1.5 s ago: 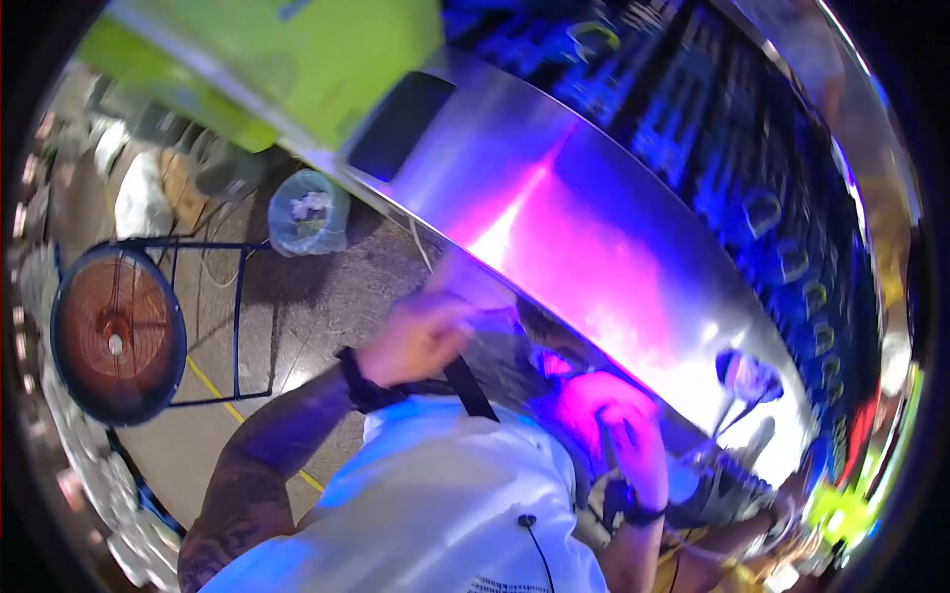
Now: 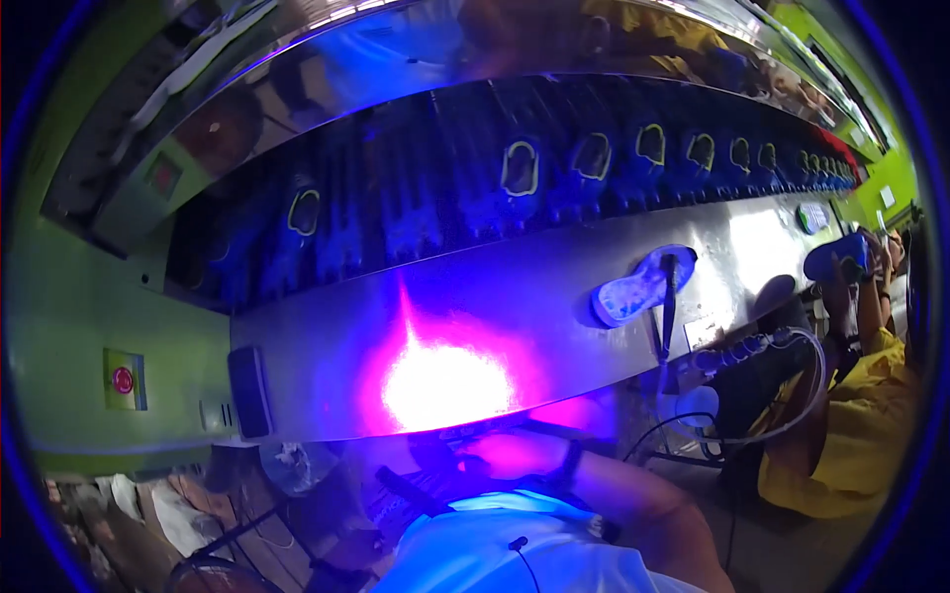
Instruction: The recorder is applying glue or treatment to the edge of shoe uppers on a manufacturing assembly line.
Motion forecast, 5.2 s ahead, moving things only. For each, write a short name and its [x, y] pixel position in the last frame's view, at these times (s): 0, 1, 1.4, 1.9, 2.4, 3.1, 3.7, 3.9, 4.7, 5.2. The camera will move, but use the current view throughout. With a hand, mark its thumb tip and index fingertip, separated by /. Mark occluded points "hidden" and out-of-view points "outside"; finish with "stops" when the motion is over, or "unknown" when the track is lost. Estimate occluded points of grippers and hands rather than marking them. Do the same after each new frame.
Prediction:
black-handled glue brush: [668, 304] [685, 300] [684, 286] [609, 311] [600, 289] [406, 425] [472, 420] [438, 400] [440, 419] [423, 413]
blue shoe with green collar: [304, 219] [299, 204] [299, 204] [268, 264] [359, 345] [337, 449] [371, 468] [379, 469] [384, 462] [372, 469]
left hand: [372, 533]/[369, 520] [302, 203]/[285, 192] [303, 215]/[282, 192] [242, 314]/[241, 283] [415, 378]/[398, 292] [408, 494]/[302, 435] [435, 527]/[374, 510] [436, 536]/[417, 536] [433, 555]/[441, 554] [431, 552]/[409, 545]
right hand: [443, 462]/[426, 443] [671, 322]/[680, 309] [665, 308]/[672, 298] [610, 338]/[608, 323] [593, 319]/[590, 308] [418, 453]/[408, 423] [478, 449]/[469, 419] [451, 415]/[442, 394] [454, 446]/[448, 422] [438, 441]/[437, 414]

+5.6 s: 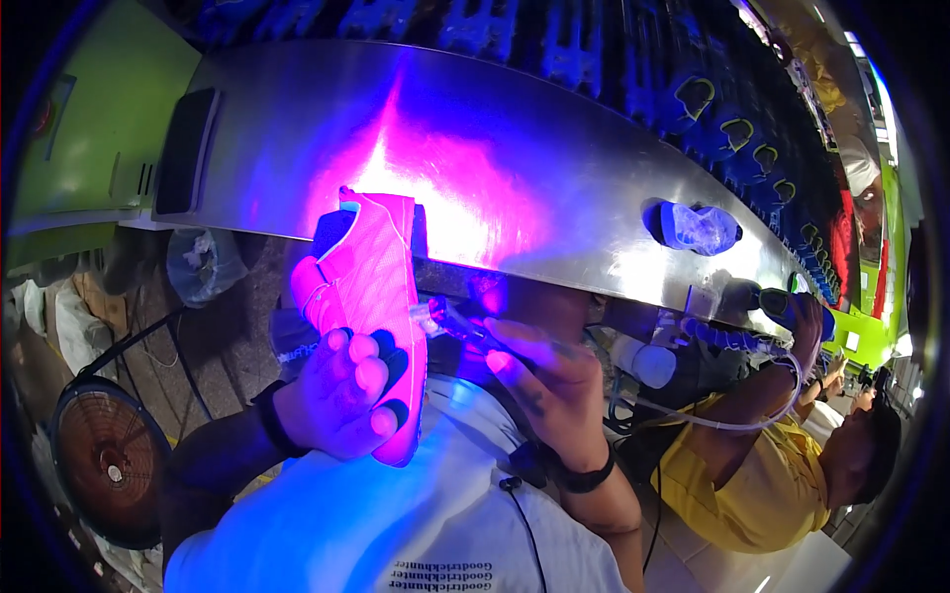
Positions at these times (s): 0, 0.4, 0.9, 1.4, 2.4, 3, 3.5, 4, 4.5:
black-handled glue brush: [468, 329] [498, 346] [570, 300] [529, 210] [481, 220] [462, 275] [457, 256] [463, 293] [473, 265]
blue shoe with green collar: [371, 311] [392, 301] [456, 250] [438, 179] [370, 267] [357, 236] [351, 241] [339, 226] [349, 233]
left hand: [389, 419]/[386, 403] [430, 374]/[417, 326] [470, 316]/[462, 151] [445, 238]/[434, 47] [348, 382]/[349, 205] [334, 344]/[324, 165] [334, 326]/[312, 173] [317, 244]/[290, 148] [287, 184]/[321, 165]
right hand: [491, 363]/[491, 325] [524, 391]/[529, 344] [589, 355]/[613, 306] [557, 268]/[570, 212] [500, 272]/[505, 219] [475, 321]/[481, 272] [482, 305]/[482, 255] [495, 343]/[483, 287] [523, 323]/[517, 267]

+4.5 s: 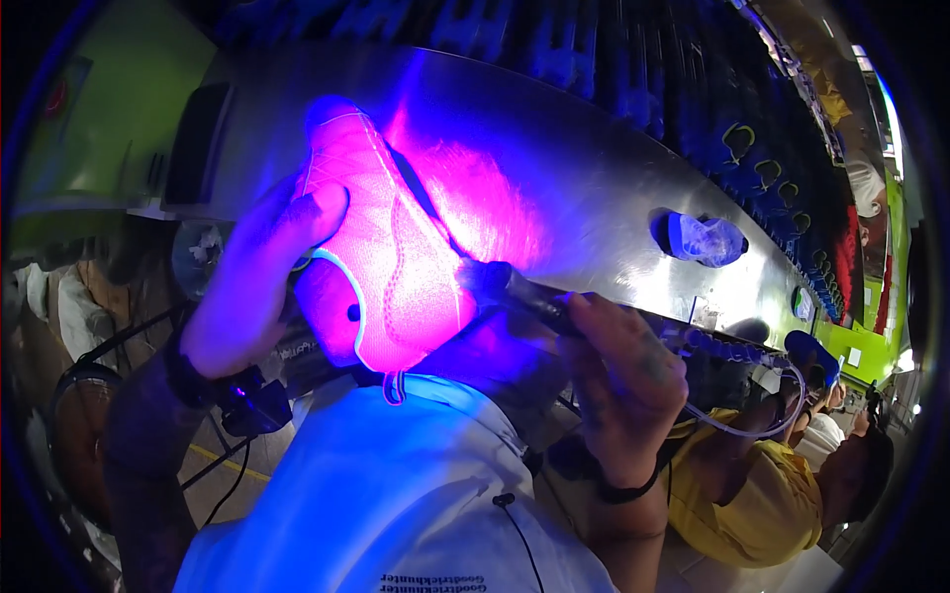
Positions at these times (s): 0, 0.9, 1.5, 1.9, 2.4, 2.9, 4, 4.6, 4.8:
black-handled glue brush: [522, 294] [535, 339] [498, 249] [576, 186] [591, 204] [603, 213] [587, 210] [451, 235] [448, 245]
blue shoe with green collar: [386, 249] [388, 346] [366, 332] [515, 114] [561, 21] [597, 46] stops
blue shoe with green collar: outside outside outside outside outside outside [543, 23] stops
blue shoe with green collar: outside outside outside outside outside outside outside [370, 334] [371, 334]
left hand: [332, 198]/[361, 177] [341, 346]/[405, 330] [347, 333]/[405, 344] [430, 91]/[461, 80] [559, 30]/outside [517, 21]/outside outside [389, 432]/[390, 438] [393, 445]/[400, 455]
right hand: [566, 351]/[568, 300] [606, 362]/[600, 320] [526, 297]/[525, 256] [580, 226]/[586, 194] [600, 234]/[601, 213] [609, 238]/[614, 215] [584, 237]/[596, 211] [483, 266]/[482, 232] [475, 279]/[472, 247]

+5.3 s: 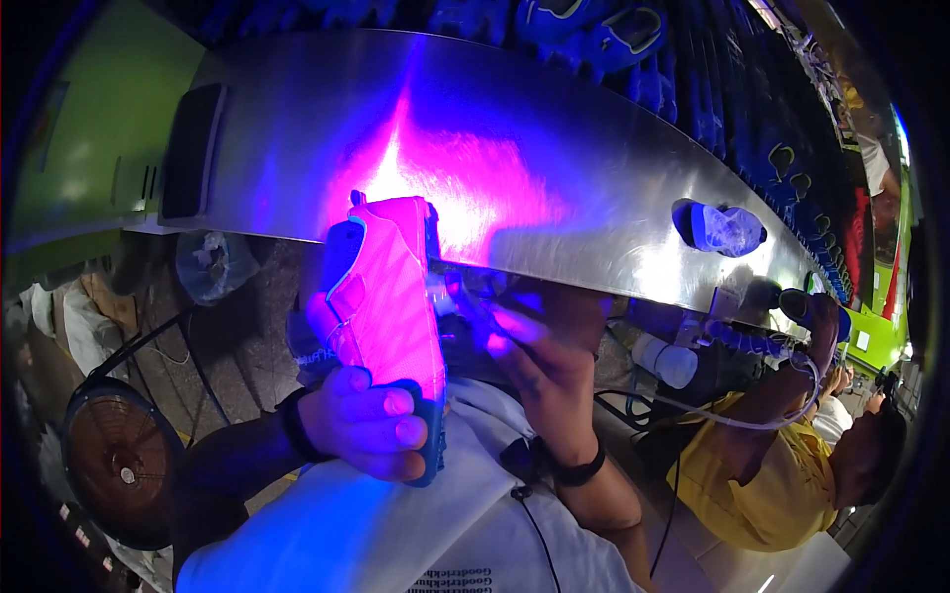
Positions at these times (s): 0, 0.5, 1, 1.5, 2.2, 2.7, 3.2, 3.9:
black-handled glue brush: [469, 304] [475, 303] [524, 354] [586, 352] [547, 228] [554, 226] [537, 275] [517, 264]
blue shoe with green collar: [386, 326] [391, 322] [409, 314] [486, 298] [449, 166] [422, 296] [404, 277] [397, 296]
left hand: [427, 449]/[436, 453] [414, 443]/[421, 442] [436, 396]/[445, 359] [508, 354]/[478, 221] [460, 247]/[411, 23] [422, 443]/[429, 228] [407, 418]/[376, 195] [399, 384]/[356, 204]
right hand: [494, 345]/[492, 309] [502, 338]/[498, 305] [545, 399]/[552, 355] [598, 406]/[618, 355] [556, 269]/[568, 223] [578, 290]/[591, 229] [557, 330]/[565, 270] [548, 322]/[555, 269]

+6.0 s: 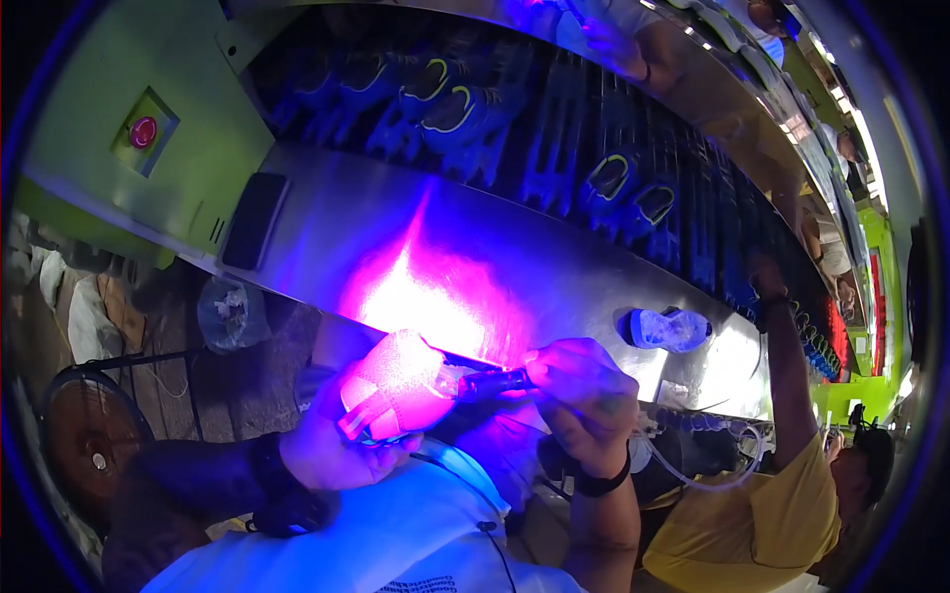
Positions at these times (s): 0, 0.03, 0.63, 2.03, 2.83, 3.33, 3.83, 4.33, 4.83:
black-handled glue brush: [497, 382] [498, 384] [473, 292] [556, 319] [530, 319] [436, 329] [428, 343] [421, 407] [415, 395]
blue shoe with green collar: [395, 385] [394, 386] [406, 331] [595, 170] stops
blue shoe with green collar: [456, 113] [456, 113] [456, 113] [509, 141] [540, 147] stops
blue shoe with green collar: [426, 82] [426, 82] [426, 82] [426, 82] [363, 314] [362, 399] [356, 398] stops
left hand: [362, 362]/[419, 375] [361, 362]/[418, 375] [372, 281]/[425, 316] [548, 133]/[542, 121] [390, 349]/[360, 234] [365, 497]/[370, 501] [355, 508]/[363, 514] [347, 514]/[348, 508] [344, 474]/[355, 439]
right hand: [532, 403]/[530, 374] [530, 404]/[529, 374] [485, 363]/[493, 327] [559, 342]/[567, 321] [528, 350]/[542, 319] [459, 353]/[459, 328] [446, 375]/[450, 346] [428, 432]/[431, 400] [431, 425]/[431, 397]

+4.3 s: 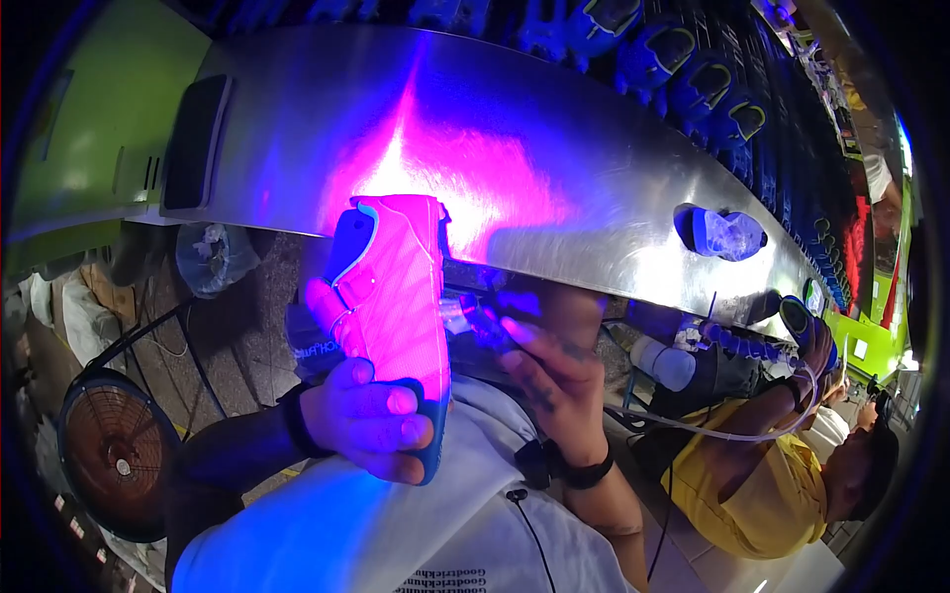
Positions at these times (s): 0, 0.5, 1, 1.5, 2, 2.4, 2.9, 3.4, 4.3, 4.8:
black-handled glue brush: [490, 326] [484, 313] [531, 356] [600, 342] [575, 217] [551, 219] [554, 239] [524, 302] [500, 287] [523, 238]
blue shoe with green collar: [392, 323] [383, 309] [412, 312] [494, 285] [490, 170] [424, 249] [416, 262] [399, 238] [367, 215] [378, 207]
left hand: [406, 460]/[416, 463] [387, 403]/[396, 363] [455, 376]/[436, 330] [535, 354]/[503, 182] [490, 244]/[475, 26] [422, 369]/[402, 185] [396, 394]/[383, 200] [390, 357]/[357, 168] [339, 235]/[320, 134] [303, 161]/[335, 141]
right hand: [501, 356]/[501, 317] [507, 350]/[503, 313] [543, 402]/[553, 354] [615, 392]/[645, 344] [586, 268]/[601, 217] [566, 272]/[581, 216] [575, 292]/[580, 239] [536, 348]/[550, 301] [525, 332]/[524, 281] [561, 298]/[572, 241]

